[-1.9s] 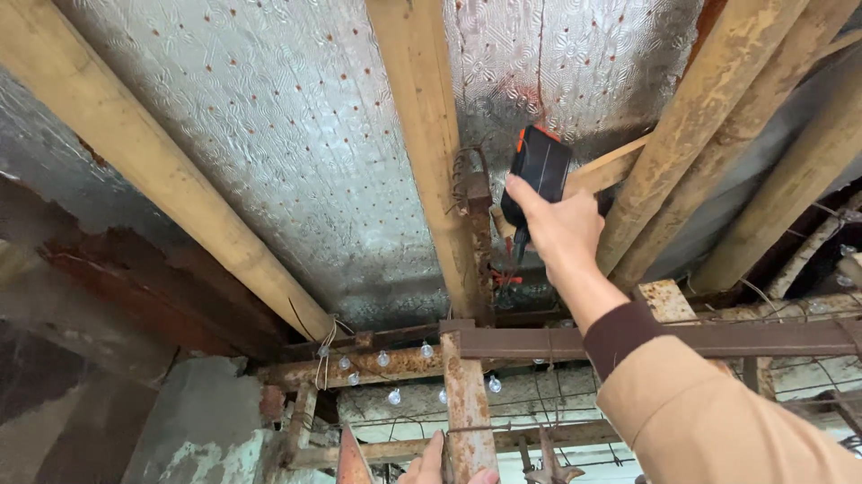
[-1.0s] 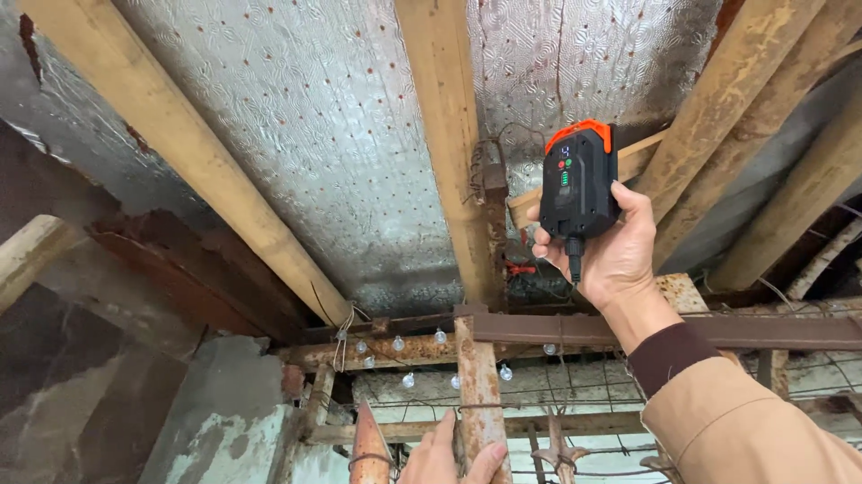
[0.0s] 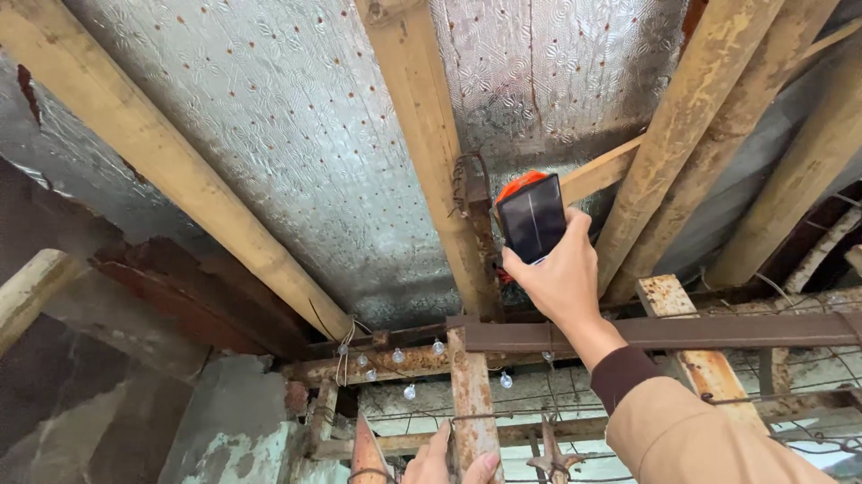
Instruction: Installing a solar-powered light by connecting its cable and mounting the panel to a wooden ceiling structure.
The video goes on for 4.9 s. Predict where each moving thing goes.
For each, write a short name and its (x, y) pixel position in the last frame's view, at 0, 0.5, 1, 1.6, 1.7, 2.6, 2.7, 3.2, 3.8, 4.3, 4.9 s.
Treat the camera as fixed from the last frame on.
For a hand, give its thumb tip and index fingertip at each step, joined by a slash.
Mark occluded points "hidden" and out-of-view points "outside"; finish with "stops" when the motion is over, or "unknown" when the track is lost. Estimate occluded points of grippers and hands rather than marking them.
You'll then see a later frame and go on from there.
black solar panel unit with orange handle: (531, 218) (532, 212) (534, 208) (529, 193) (522, 197) (526, 182) (525, 178) (513, 168) (515, 184) (516, 171) (490, 163)
left hand: (499, 440)/(443, 420) (497, 443)/(442, 422) (496, 441)/(441, 421) (492, 448)/(438, 421) (493, 443)/(438, 422) (492, 442)/(439, 418) (492, 439)/(439, 419) (489, 440)/(435, 419) (445, 318)/(414, 312) (531, 191)/(514, 207) (505, 143)/(479, 193)
right hand: (507, 251)/(556, 223) (510, 246)/(564, 210) (508, 237)/(570, 204) (495, 223)/(564, 196) (490, 222)/(544, 211) (493, 229)/(561, 164) (492, 227)/(567, 151) (475, 217)/(551, 135) (497, 227)/(542, 170) (479, 243)/(492, 185) (505, 170)/(506, 154)

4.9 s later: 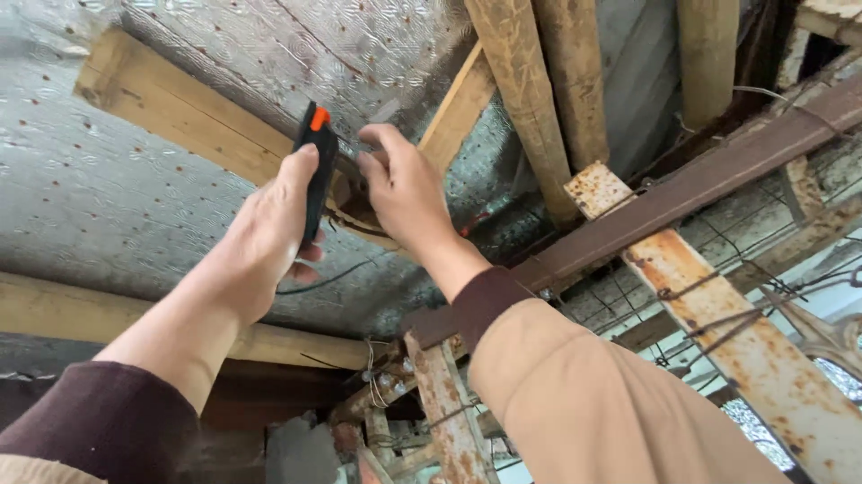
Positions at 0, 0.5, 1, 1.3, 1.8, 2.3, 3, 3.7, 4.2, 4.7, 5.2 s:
left hand: (306, 146)/(332, 202) (308, 157)/(323, 210) (314, 140)/(324, 191) (312, 129)/(268, 154) (313, 143)/(307, 148) (292, 127)/(306, 165) (291, 113)/(299, 143) (322, 112)/(295, 125) (317, 129)/(306, 154) (313, 134)/(309, 150) (324, 139)/(292, 147)
right hand: (362, 157)/(359, 138) (351, 139)/(349, 154) (374, 148)/(366, 154) (374, 142)/(363, 152) (370, 156)/(355, 148) (380, 163)/(361, 163) (354, 157)/(355, 141) (342, 153)/(339, 148) (345, 170)/(339, 155) (345, 180)/(338, 167) (338, 177)/(336, 170)

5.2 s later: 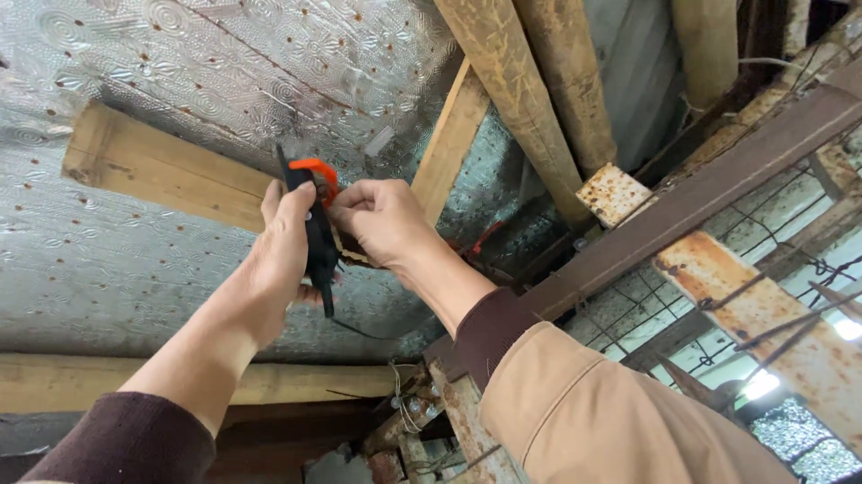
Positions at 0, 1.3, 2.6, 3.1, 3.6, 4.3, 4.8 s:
black solar panel unit with orange handle: (314, 225) (328, 251) (312, 250) (342, 242) (328, 241) (322, 248) (286, 247)
left hand: (312, 183)/(283, 191) (318, 215)/(306, 214) (285, 219)/(340, 238) (319, 209)/(338, 200) (301, 205)/(342, 236) (300, 213)/(339, 237) (264, 222)/(287, 231)
right hand: (334, 213)/(331, 205) (364, 211)/(362, 208) (395, 243)/(386, 216) (412, 253)/(398, 227) (394, 262)/(387, 226) (386, 270)/(375, 219) (383, 272)/(372, 220)

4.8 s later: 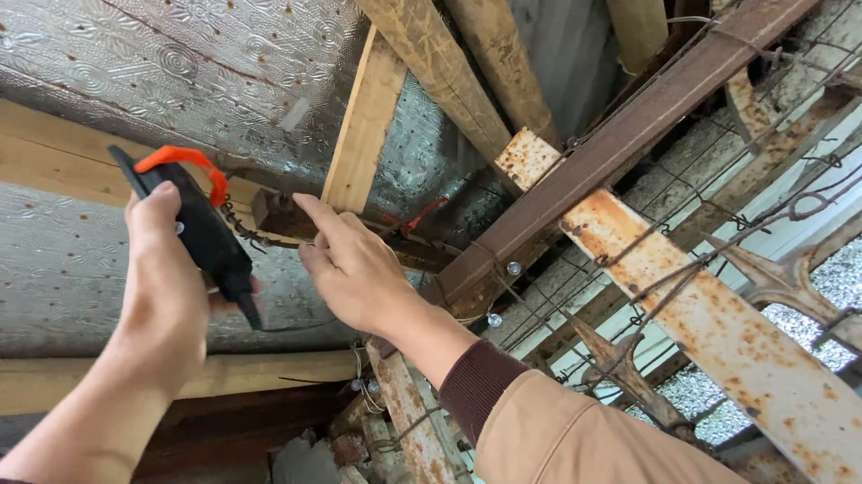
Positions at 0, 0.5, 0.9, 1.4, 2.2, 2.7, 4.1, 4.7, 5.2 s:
black solar panel unit with orange handle: (193, 225) (214, 211) (210, 202) (220, 184) (249, 183) (260, 178) (253, 155) (245, 169) (238, 161)
left hand: (158, 197)/(195, 209) (178, 172)/(234, 195) (186, 164)/(232, 188) (208, 150)/(225, 166) (245, 135)/(239, 174) (267, 133)/(203, 170) (314, 150)/(221, 153) (299, 149)/(224, 173) (268, 121)/(247, 179)
right hand: (305, 247)/(295, 194) (311, 241)/(309, 190) (310, 231)/(313, 181) (279, 198)/(276, 163) (302, 159)/(313, 181) (298, 157)/(296, 163) (275, 105)/(283, 121) (274, 120)/(294, 141) (236, 149)/(244, 154)

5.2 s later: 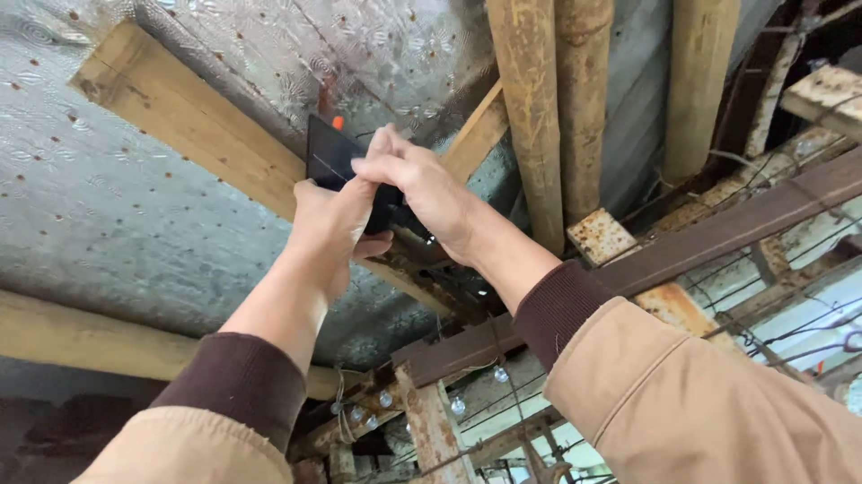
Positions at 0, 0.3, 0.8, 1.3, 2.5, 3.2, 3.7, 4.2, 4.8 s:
black solar panel unit with orange handle: (343, 168) (356, 164) (371, 165) (375, 174) (329, 163) (322, 176) (316, 165) (313, 157) (314, 151)
left hand: (391, 143)/(328, 183) (380, 131)/(343, 178) (388, 243)/(341, 120) (368, 220)/(339, 110) (363, 158)/(300, 175) (356, 145)/(323, 181) (334, 117)/(334, 164) (337, 104)/(276, 129) (345, 88)/(285, 130)
right hand: (359, 159)/(352, 163) (372, 192)/(384, 137) (404, 182)/(391, 111) (408, 193)/(401, 122) (351, 186)/(400, 154) (358, 208)/(387, 152) (344, 246)/(379, 154) (349, 223)/(352, 130) (355, 225)/(365, 145)

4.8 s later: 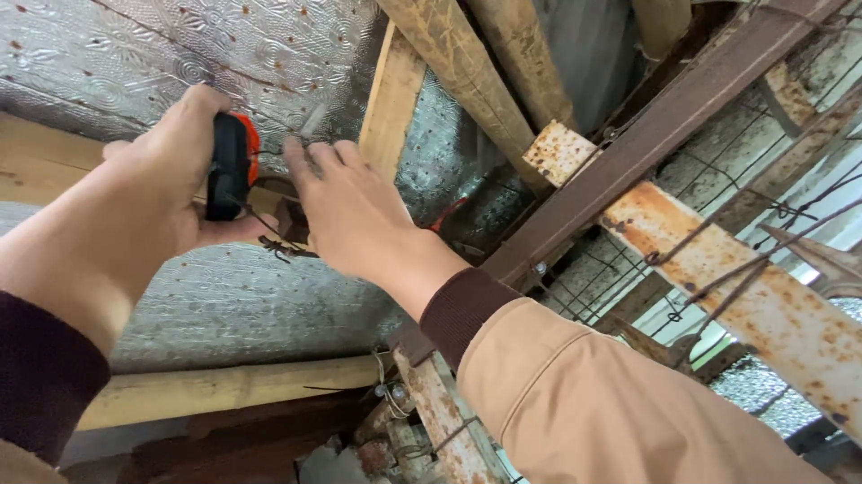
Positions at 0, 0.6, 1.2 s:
black solar panel unit with orange handle: (230, 164) (252, 170) (270, 196)
left hand: (227, 87)/(195, 153) (228, 91)/(245, 160) (266, 143)/(220, 183)
right hand: (314, 223)/(289, 138) (284, 199)/(300, 188) (299, 146)/(301, 125)

